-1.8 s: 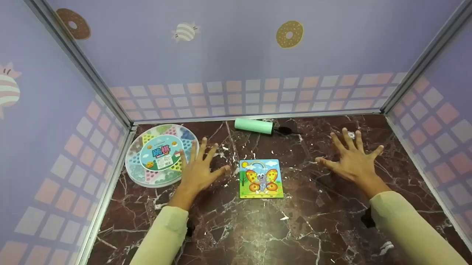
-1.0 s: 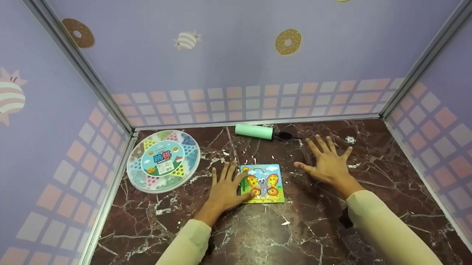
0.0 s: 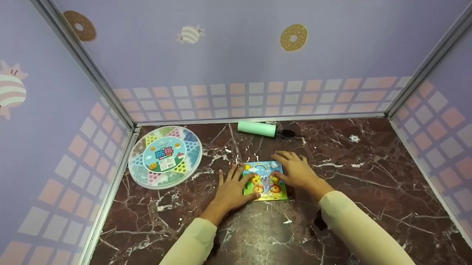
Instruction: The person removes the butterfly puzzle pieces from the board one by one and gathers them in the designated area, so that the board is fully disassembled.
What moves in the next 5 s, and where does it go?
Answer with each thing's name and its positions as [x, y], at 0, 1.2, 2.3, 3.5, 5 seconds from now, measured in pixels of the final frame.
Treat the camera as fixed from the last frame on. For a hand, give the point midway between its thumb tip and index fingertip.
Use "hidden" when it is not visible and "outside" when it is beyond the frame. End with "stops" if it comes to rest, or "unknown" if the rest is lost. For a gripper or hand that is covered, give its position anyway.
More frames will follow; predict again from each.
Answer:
right hand: [269, 161] [251, 168] [247, 166] [244, 165] [247, 173]

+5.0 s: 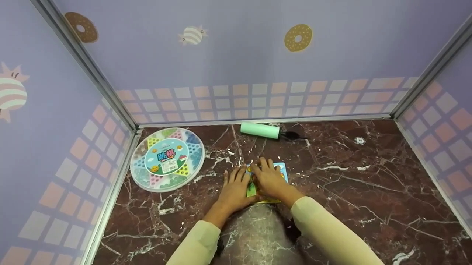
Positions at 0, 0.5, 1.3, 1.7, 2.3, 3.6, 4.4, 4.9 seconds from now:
puzzle piece with yellow sun: [252, 169] [266, 166] [292, 163] [297, 163] [300, 166] stops
right hand: [250, 175] [263, 165] [289, 161] [296, 163] [299, 166] [298, 167] [277, 167] [271, 170]

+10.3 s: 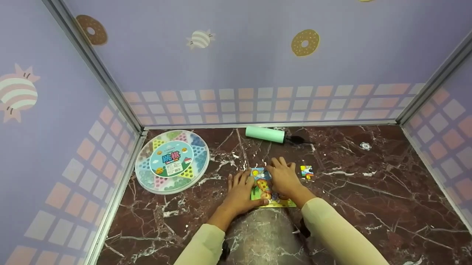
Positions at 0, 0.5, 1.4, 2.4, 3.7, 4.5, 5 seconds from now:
blue puzzle piece with rainbow: [268, 174] [268, 174] [268, 174] [266, 173] [275, 172] [296, 168] [309, 168]
right hand: [264, 172] [264, 172] [264, 172] [262, 175] [271, 168] [293, 165] [306, 164]

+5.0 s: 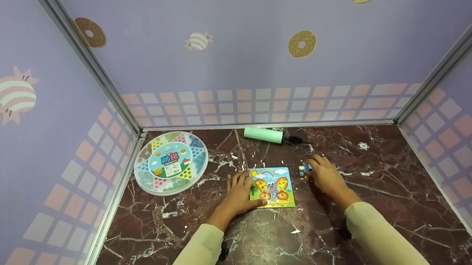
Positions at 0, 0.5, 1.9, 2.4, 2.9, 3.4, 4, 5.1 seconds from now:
blue puzzle piece with rainbow: [307, 169] [319, 169] [318, 170] [318, 170] [317, 170] [317, 170] hidden [320, 170]
right hand: [305, 164] [316, 164] [316, 168] [317, 168] [316, 169] [316, 169] [302, 164] [280, 172]

